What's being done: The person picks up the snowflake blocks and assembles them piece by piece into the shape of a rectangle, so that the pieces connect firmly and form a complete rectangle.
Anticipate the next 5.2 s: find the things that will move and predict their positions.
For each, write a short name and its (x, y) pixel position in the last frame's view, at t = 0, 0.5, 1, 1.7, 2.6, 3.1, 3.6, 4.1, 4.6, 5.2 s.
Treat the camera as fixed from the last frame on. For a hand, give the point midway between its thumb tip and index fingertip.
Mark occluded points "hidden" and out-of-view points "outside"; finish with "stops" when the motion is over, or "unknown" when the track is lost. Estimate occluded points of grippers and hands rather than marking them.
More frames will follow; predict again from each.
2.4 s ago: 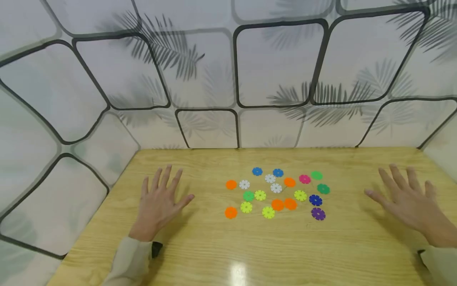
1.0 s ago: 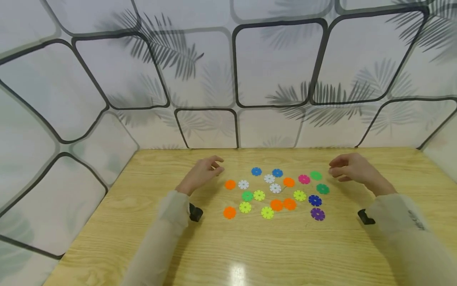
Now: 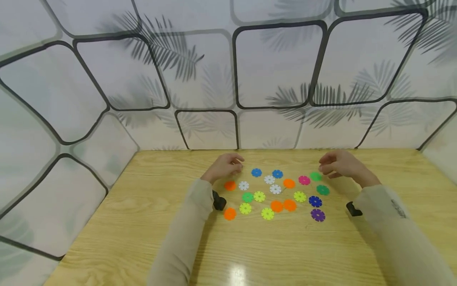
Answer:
blue snowflake block: (256, 172) (256, 172) (257, 173) (257, 170) (250, 170) (253, 174) (256, 175) (259, 176) (263, 179) (268, 182)
light green snowflake block: (316, 176) (316, 176) (316, 176) (316, 176) (316, 175) (317, 174) (312, 170) (305, 174) (296, 177) (287, 179)
left hand: (244, 164) (249, 165) (257, 167) (259, 171) (253, 169) (254, 172) (257, 175) (258, 174) (262, 177) (267, 178)
right hand: (319, 166) (319, 169) (318, 169) (319, 170) (315, 176) (314, 173) (309, 170) (302, 172) (294, 177) (288, 180)

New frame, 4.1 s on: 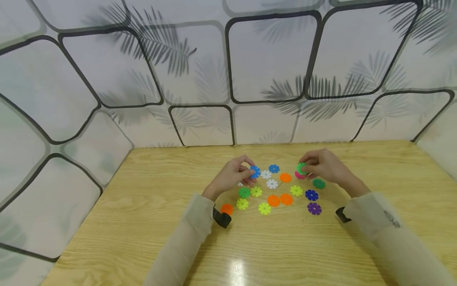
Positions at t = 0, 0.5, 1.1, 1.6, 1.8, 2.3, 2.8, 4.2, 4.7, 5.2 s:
blue snowflake block: (255, 172) (259, 175) (264, 177) (267, 180) (267, 180) (267, 181) (267, 181) (263, 185) (258, 188) (251, 183)
light green snowflake block: (301, 168) (292, 172) (284, 174) (280, 178) (278, 179) (275, 181) (274, 181) (267, 181) (265, 181) (258, 180)
left hand: (255, 170) (259, 172) (263, 174) (266, 176) (265, 177) (266, 178) (266, 178) (263, 181) (261, 182) (260, 184)
right hand: (299, 167) (290, 172) (285, 175) (282, 178) (281, 180) (277, 184) (275, 185) (304, 173) (315, 176) (317, 179)

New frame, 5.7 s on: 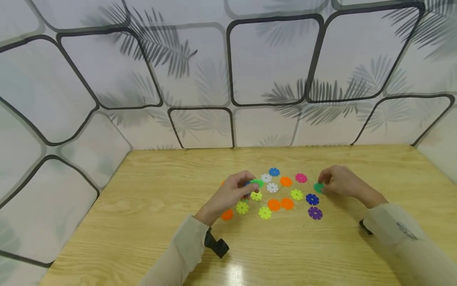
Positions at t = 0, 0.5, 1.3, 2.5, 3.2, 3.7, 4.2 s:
blue snowflake block: (247, 184) hidden hidden (262, 211) stops
light green snowflake block: (257, 184) (259, 185) (264, 186) (270, 202) (270, 203) stops
teal green snowflake block: (319, 188) (316, 180) (301, 181) (283, 200) (281, 202) stops
left hand: (258, 186) (259, 186) (263, 186) (267, 204) (266, 207) stops
right hand: (320, 187) (316, 180) (299, 178) (281, 195) (279, 197) stops

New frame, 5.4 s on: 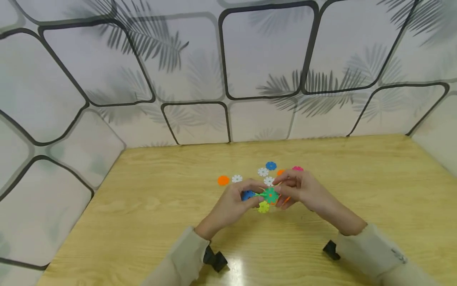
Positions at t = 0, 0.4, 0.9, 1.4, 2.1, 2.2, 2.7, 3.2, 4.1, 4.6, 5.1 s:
pink snowflake block: (298, 169) (298, 169) (298, 169) (298, 169) (298, 171) (297, 171) (298, 171) (297, 170) (290, 173) (284, 179) (276, 188)
right hand: (275, 187) (297, 164) (301, 162) (302, 164) (298, 167) (297, 168) (297, 172) (296, 169) (288, 174) (285, 180) (278, 188)

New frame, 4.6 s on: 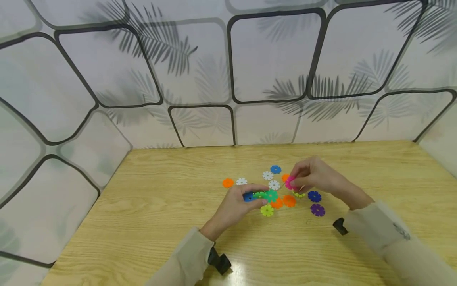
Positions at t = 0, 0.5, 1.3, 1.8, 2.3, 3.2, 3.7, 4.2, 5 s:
pink snowflake block: (291, 183) (283, 191) (281, 192) stops
right hand: (290, 184) (283, 191) (281, 194) (280, 196) (279, 199) (287, 181) (295, 164) (286, 164) (278, 166)

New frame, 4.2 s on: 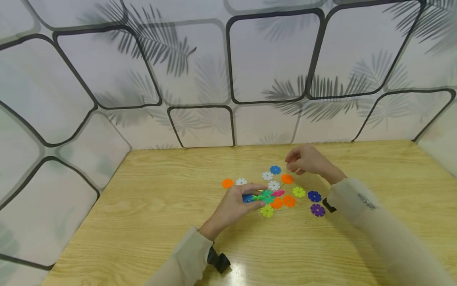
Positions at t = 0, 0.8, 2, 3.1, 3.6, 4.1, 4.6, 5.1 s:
blue snowflake block: (276, 170) (276, 170) (277, 169) (282, 168) (283, 171) (283, 176) (283, 183) (281, 186)
right hand: (286, 165) (277, 166) (277, 168) (280, 167) (282, 169) (282, 174) (282, 181) (282, 183)

